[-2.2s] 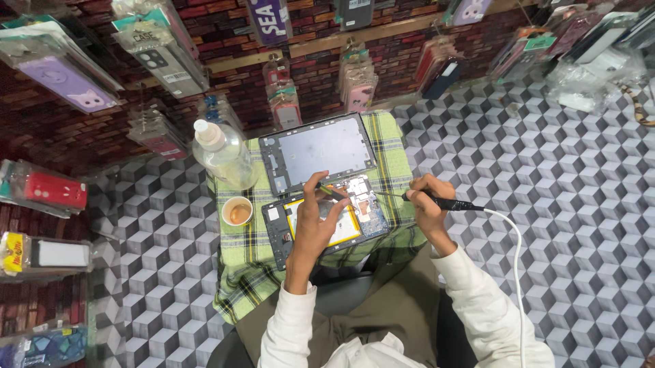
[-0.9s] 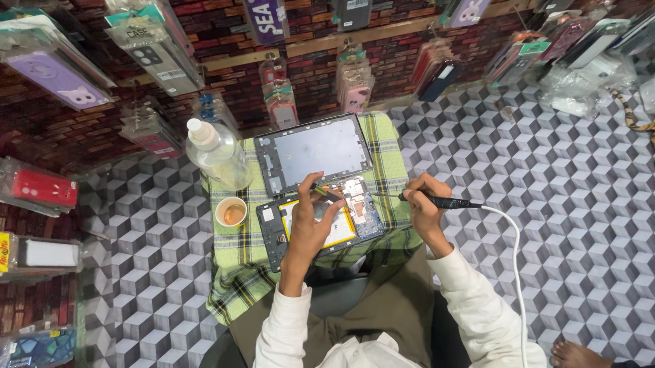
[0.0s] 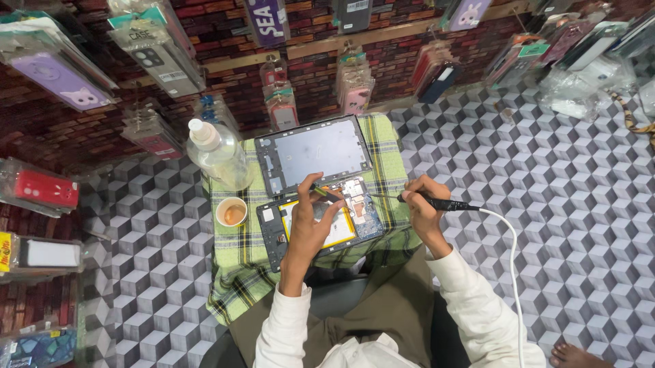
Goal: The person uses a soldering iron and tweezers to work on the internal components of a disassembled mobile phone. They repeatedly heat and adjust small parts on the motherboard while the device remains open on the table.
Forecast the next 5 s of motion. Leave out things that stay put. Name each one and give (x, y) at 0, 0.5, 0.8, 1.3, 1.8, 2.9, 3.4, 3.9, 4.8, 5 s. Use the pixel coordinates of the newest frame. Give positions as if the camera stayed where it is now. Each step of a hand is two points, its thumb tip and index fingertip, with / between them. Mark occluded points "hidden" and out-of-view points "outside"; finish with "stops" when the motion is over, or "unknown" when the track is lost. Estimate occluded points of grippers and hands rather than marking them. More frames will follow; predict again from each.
black soldering iron with white cord: (431, 203) (431, 203) (431, 203) (431, 204) (430, 204) (428, 205) (427, 206) (424, 207) (419, 207) (416, 208)
right hand: (410, 195)/(416, 200) (409, 195)/(414, 201) (408, 195)/(414, 201) (408, 195)/(413, 201) (408, 195)/(413, 200) (405, 198)/(412, 202) (403, 198)/(413, 203) (400, 201)/(406, 204) (393, 201)/(400, 203) (392, 202)/(399, 204)

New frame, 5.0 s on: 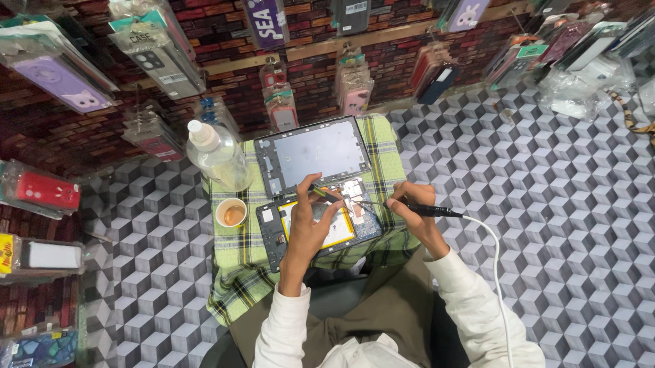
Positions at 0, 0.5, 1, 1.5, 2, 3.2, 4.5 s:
right hand: (391, 202)/(399, 204) (392, 203)/(400, 206) (395, 202)/(402, 205) (402, 199)/(409, 203) (403, 196)/(409, 201) (399, 201)/(405, 204) (386, 203)/(393, 204)

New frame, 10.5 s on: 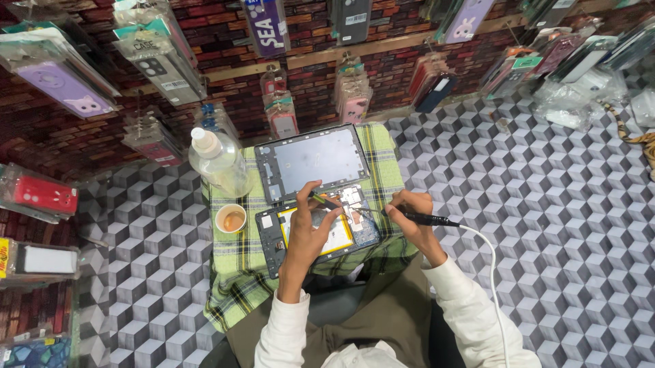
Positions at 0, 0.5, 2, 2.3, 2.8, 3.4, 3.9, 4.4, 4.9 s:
black soldering iron with white cord: (413, 217) (419, 217) (416, 201) (416, 202) (417, 204) (421, 203) stops
right hand: (389, 208)/(395, 210) (395, 206)/(401, 211) (389, 198)/(392, 202) (388, 201)/(392, 203) (391, 200)/(394, 205) (396, 196)/(400, 206) stops

